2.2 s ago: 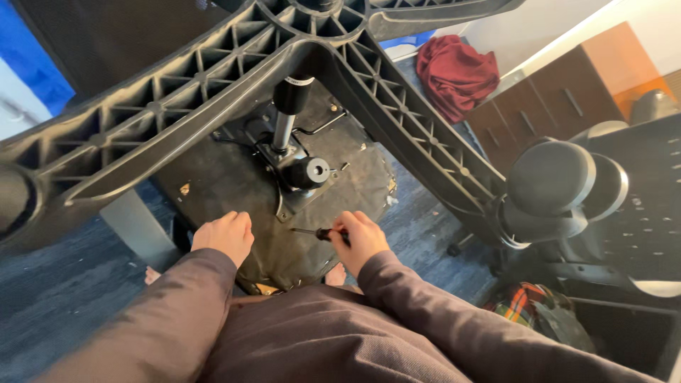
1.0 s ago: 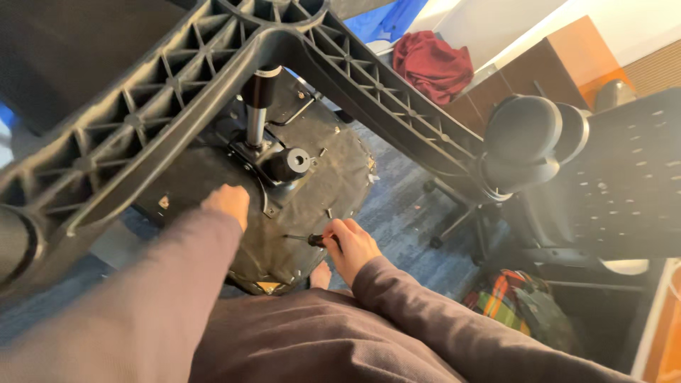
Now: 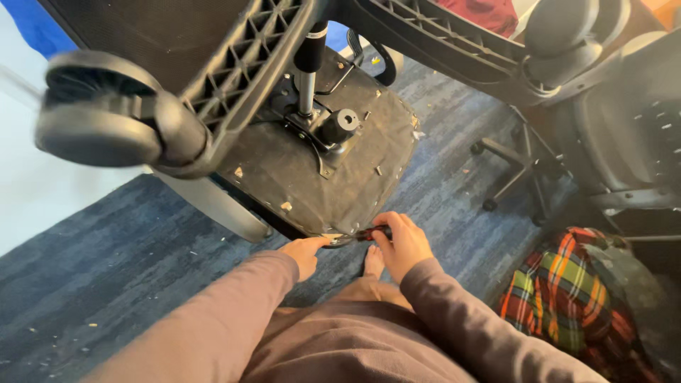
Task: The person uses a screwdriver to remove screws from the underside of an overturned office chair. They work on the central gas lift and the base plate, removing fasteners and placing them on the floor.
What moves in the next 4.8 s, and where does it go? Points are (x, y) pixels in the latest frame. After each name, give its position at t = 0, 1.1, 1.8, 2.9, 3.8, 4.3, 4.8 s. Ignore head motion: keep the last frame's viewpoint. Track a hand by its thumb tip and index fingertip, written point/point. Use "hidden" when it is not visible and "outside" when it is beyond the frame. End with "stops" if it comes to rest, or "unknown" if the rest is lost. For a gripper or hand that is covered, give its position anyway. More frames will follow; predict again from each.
screwdriver with black and red handle: (366, 234) (355, 241) (318, 259) (320, 243) (319, 252) (320, 247) (320, 246)
left hand: (312, 257)/(329, 239) (305, 263)/(328, 237) (337, 265)/(328, 244) (322, 255)/(312, 236) (330, 255)/(320, 249) (333, 257)/(318, 250) (331, 256)/(322, 242)
right hand: (373, 231)/(376, 220) (364, 242)/(363, 232) (329, 265)/(323, 258) (322, 258)/(317, 239) (322, 265)/(315, 253) (321, 258)/(314, 247) (323, 254)/(316, 240)

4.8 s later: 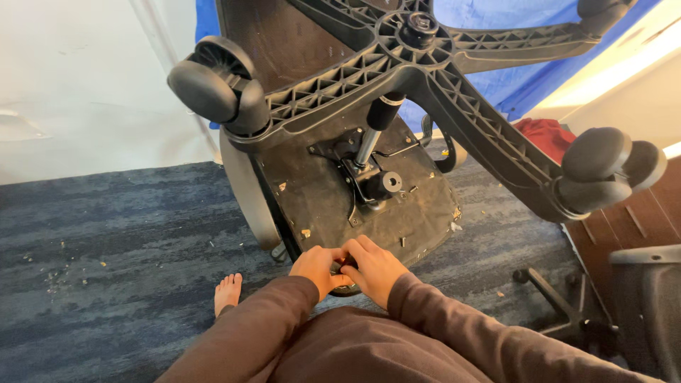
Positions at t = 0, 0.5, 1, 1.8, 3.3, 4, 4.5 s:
left hand: (349, 279)/(346, 264) (348, 276)/(347, 262) (347, 277)/(351, 262) (347, 281)/(347, 270) (307, 299)/(316, 276) (305, 298)/(310, 277) (305, 294)/(302, 295)
right hand: (345, 271)/(345, 257) (347, 272)/(349, 260) (350, 267)/(354, 255) (355, 276)/(351, 264) (343, 280)/(341, 263) (370, 282)/(356, 271) (344, 271)/(345, 258)

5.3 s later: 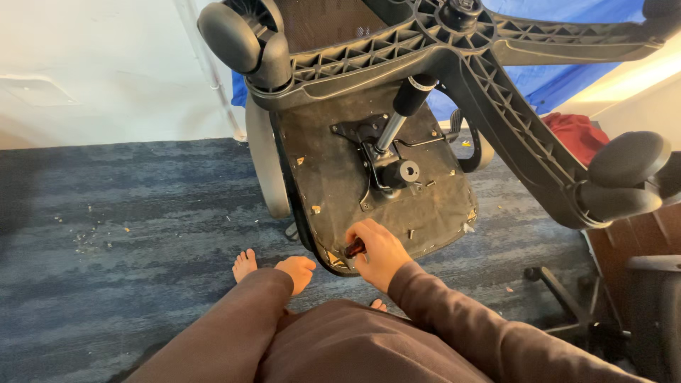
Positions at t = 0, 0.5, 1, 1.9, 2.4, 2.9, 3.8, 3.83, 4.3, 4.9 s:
left hand: (308, 272)/(314, 266) (305, 274)/(311, 267) (307, 275)/(313, 267) (315, 278)/(333, 259) (321, 275)/(329, 261) (326, 275)/(333, 263) (326, 274)/(331, 262) (326, 274)/(331, 262) (324, 277)/(331, 265) (321, 278)/(327, 261)
right hand: (356, 251)/(352, 239) (360, 249)/(367, 238) (362, 255)/(350, 242) (348, 250)/(351, 242) (359, 253)/(345, 238) (357, 247)/(357, 232) (353, 259)/(344, 244) (351, 258)/(346, 241) (352, 258)/(346, 251) (351, 254)/(351, 238)

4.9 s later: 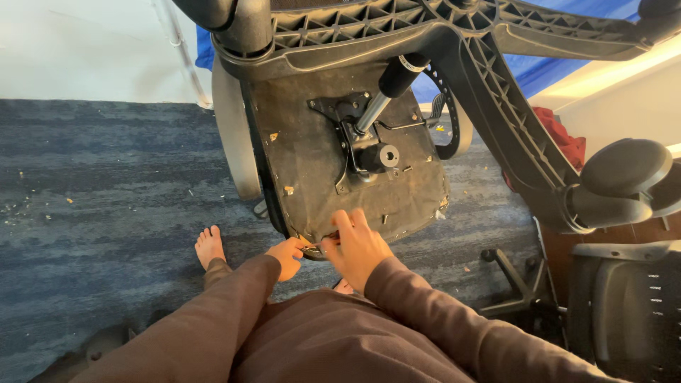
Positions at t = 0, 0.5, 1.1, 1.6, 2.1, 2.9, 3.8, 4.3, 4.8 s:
screwdriver with black and red handle: (329, 239) (326, 240) (328, 239) (325, 241) (326, 238) (327, 241) (332, 234) (360, 242) (351, 236)
left hand: (294, 264)/(301, 247) (291, 264)/(300, 244) (290, 266)/(300, 245) (292, 264)/(303, 244) (291, 266)/(300, 245) (292, 267)/(301, 246) (293, 262)/(311, 238) (302, 242)/(300, 239) (307, 250)/(300, 243)
right hand: (332, 244)/(333, 227) (331, 245)/(327, 232) (333, 239)/(332, 222) (330, 246)/(323, 231) (330, 239)/(327, 227) (339, 244)/(328, 236) (336, 236)/(337, 225) (363, 242)/(365, 233) (355, 241)/(355, 230)

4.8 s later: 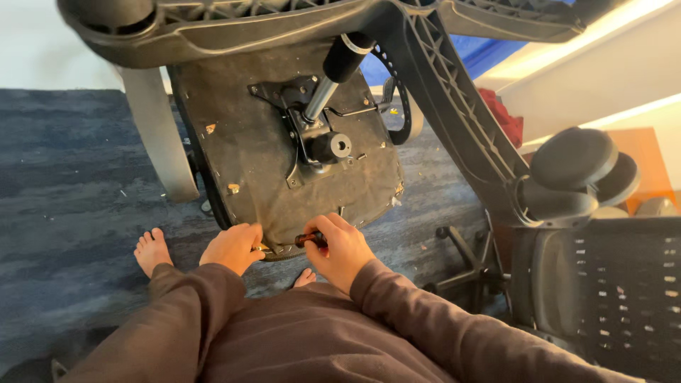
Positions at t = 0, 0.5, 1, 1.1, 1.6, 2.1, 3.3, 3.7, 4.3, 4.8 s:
left hand: (261, 253)/(253, 245) (262, 260)/(266, 251) (263, 250)/(255, 246) (264, 255)/(260, 237) (257, 253)/(266, 239) (259, 246)/(249, 242) (263, 252)/(257, 241) (252, 247)/(257, 240) (259, 251)/(254, 234) (251, 243)/(256, 242)
right hand: (310, 244)/(310, 232) (299, 247)/(299, 236) (301, 252)/(300, 239) (300, 253)/(299, 240) (303, 253)/(302, 239) (307, 254)/(305, 242) (307, 245)/(305, 235) (308, 246)/(306, 235) (308, 247)/(306, 236) (308, 251)/(307, 240)

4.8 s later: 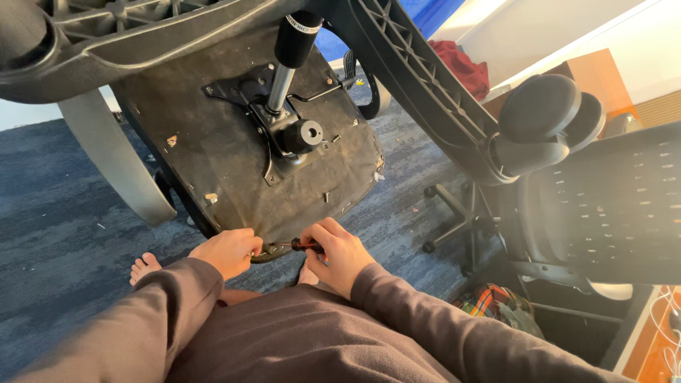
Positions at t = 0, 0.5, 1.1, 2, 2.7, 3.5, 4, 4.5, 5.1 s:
left hand: (251, 254)/(255, 252) (253, 258)/(256, 252) (255, 262)/(259, 251) (252, 259)/(257, 251) (257, 255)/(247, 246) stops

